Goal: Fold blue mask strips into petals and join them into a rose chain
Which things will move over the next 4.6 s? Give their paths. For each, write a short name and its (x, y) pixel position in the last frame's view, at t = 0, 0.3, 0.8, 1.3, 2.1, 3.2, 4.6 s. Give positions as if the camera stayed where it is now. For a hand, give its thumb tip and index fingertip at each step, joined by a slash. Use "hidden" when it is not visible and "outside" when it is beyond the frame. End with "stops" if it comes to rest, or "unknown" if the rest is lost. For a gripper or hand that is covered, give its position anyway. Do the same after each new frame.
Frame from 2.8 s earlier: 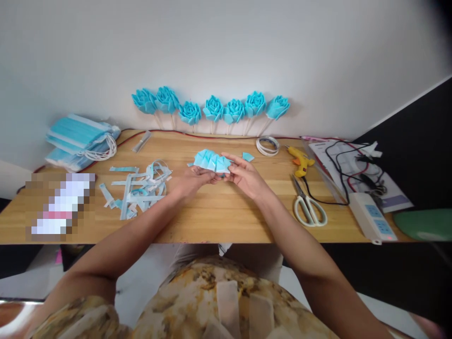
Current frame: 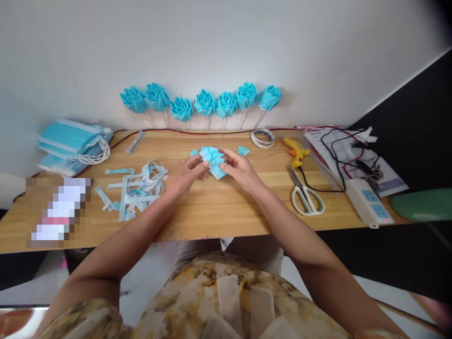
chain of blue petals: (213, 161) (211, 163) (216, 168) (172, 130) (218, 157) (220, 169) (210, 158)
pile of loose blue petals: hidden hidden hidden (225, 158) (252, 158) stops
left hand: (210, 162)/(209, 160) (210, 165)/(207, 168) (214, 171)/(209, 176) (172, 135)/(167, 144) (215, 161)/(210, 167) (212, 167)/(205, 174) (212, 169)/(207, 177)
right hand: (218, 166)/(213, 149) (217, 166)/(212, 151) (216, 165)/(212, 151) (197, 166)/(192, 153) (226, 144)/(217, 140) (212, 155)/(216, 163) (214, 153)/(223, 165)

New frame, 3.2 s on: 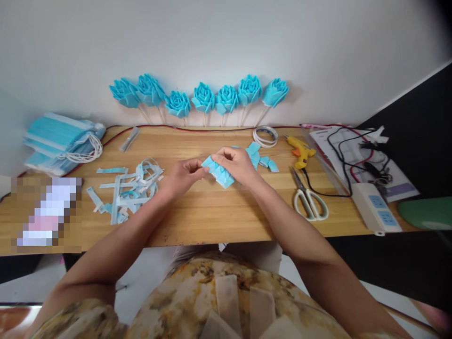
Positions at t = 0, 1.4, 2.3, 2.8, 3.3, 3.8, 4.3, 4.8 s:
chain of blue petals: (218, 171) (208, 159) (198, 151) (202, 158) (202, 166) (209, 170) (210, 183) (212, 178)
left hand: (210, 169)/(203, 176) (210, 171)/(205, 178) (206, 161)/(205, 172) (211, 170)/(205, 178) (228, 212)/(225, 214) (218, 200)/(217, 207) (201, 169)/(202, 171) (205, 163)/(210, 159)
right hand: (210, 156)/(215, 164) (212, 155)/(222, 167) (213, 158)/(215, 164) (214, 154)/(209, 152) (210, 161)/(206, 156) (212, 157)/(208, 152) (216, 166)/(210, 164) (226, 176)/(216, 171)

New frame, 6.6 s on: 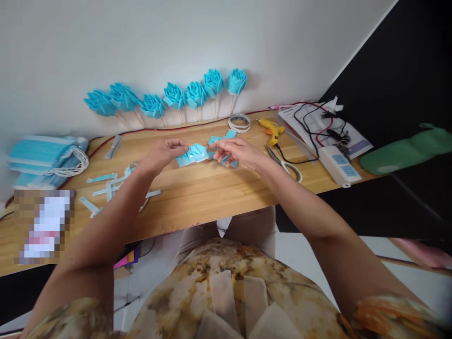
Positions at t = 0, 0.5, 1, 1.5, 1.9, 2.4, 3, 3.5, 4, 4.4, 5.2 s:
chain of blue petals: (194, 155) (185, 160) (178, 161) (177, 167) (177, 167) (166, 182) (170, 168) (172, 169) (170, 166) stops
left hand: (192, 149)/(188, 152) (179, 143)/(184, 151) (183, 153)/(180, 157) (175, 155)/(182, 147) (174, 152)/(180, 137) (142, 165)/(147, 153) (166, 187)/(173, 182) (175, 189)/(180, 184) (175, 185)/(179, 181) (183, 184)/(188, 178) (187, 165)/(191, 158)
right hand: (215, 147)/(209, 152) (195, 161)/(188, 149) (186, 164)/(180, 152) (195, 161)/(190, 155) (179, 161)/(180, 156) (173, 197)/(169, 193) (187, 157)/(180, 157) (172, 161)/(160, 163) (184, 159)/(170, 161) (207, 124)/(200, 120) (208, 154)/(207, 156)

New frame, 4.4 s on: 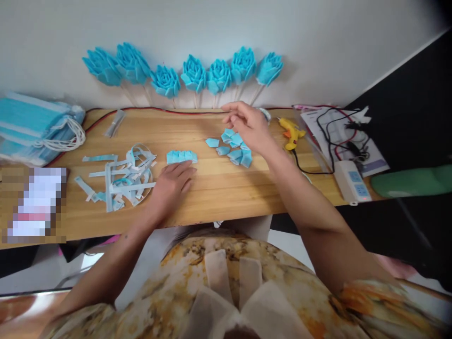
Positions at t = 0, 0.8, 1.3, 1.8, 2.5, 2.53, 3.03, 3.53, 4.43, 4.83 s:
small folded blue petal piece: hidden (219, 151) (226, 143) (218, 145) (217, 139) (216, 138) (218, 143) (235, 174) (227, 174) (227, 174)
left hand: (190, 179)/(196, 173) (201, 162)/(206, 153) (220, 138)/(215, 144) (221, 145)/(215, 151) (216, 142)/(213, 149) (217, 144)/(212, 151) (220, 150)/(213, 156) (233, 176)/(224, 182) (225, 167)/(222, 173) (226, 167)/(223, 173)
right hand: (228, 116)/(220, 110) (224, 151)/(221, 152) (229, 135)/(222, 140) (217, 138)/(217, 143) (221, 143)/(226, 149) (221, 142)/(225, 149) (218, 140)/(222, 151) unknown

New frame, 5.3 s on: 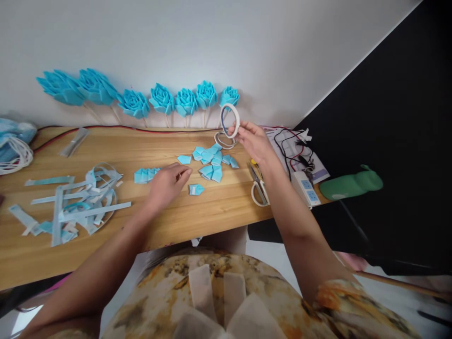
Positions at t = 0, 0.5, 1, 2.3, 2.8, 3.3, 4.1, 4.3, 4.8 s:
white tape roll: (230, 121) (189, 154) (190, 154) (199, 150) (201, 148) (197, 153) (197, 154) (203, 159) (204, 162)
white-handled scissors: (258, 186) (258, 186) (258, 186) (258, 186) (258, 186) (258, 186) (254, 188) (242, 192) (230, 192)
left hand: (190, 170)/(191, 177) (187, 164)/(190, 170) (189, 164)/(194, 169) (190, 168)/(186, 172) (188, 169)/(187, 171) (186, 167)/(183, 168) (191, 171)/(188, 177) (193, 172)/(191, 177) (192, 170)/(191, 174)
right hand: (236, 127)/(233, 126) (201, 164)/(198, 166) (194, 169)/(191, 170) (192, 168)/(190, 167) (190, 164)/(189, 162) (195, 166)/(190, 154) (252, 195)/(249, 177) (247, 208)/(233, 182) (248, 205)/(218, 190)

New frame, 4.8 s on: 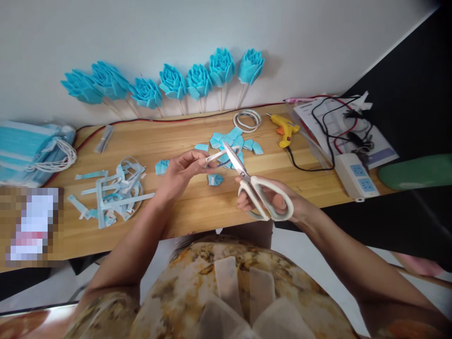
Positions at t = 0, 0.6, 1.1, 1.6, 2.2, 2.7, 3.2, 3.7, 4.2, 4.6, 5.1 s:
small folded blue petal piece: (215, 179) (215, 179) (215, 179) (215, 179) (215, 179) (215, 179) (215, 179) (215, 179) (215, 179) (215, 179) (220, 166)
white tape roll: (220, 153) (218, 151) (212, 146) (225, 152) (229, 166) (228, 154) (232, 155) (246, 116) (245, 124) stops
white-handled scissors: (253, 186) (243, 189) (239, 182) (238, 178) (243, 170) (281, 188) stops
left hand: (208, 161)/(207, 165) (202, 154)/(199, 159) (199, 151)/(196, 156) (212, 161)/(207, 166) (215, 168)/(212, 172) (210, 162)/(208, 166) (209, 163)/(207, 167) (207, 160)/(206, 164) (206, 156)/(208, 157) (209, 175)/(209, 180) (213, 168)/(210, 170)
right hand: (276, 202)/(239, 182) (259, 195)/(227, 187) (251, 179)/(223, 182) (245, 175)/(222, 179) (245, 173)/(226, 173) (283, 192)/(276, 184) (240, 159)/(232, 159) (234, 133)/(227, 132) (219, 146)/(223, 152) (234, 166)/(235, 170) (225, 176)/(230, 147)

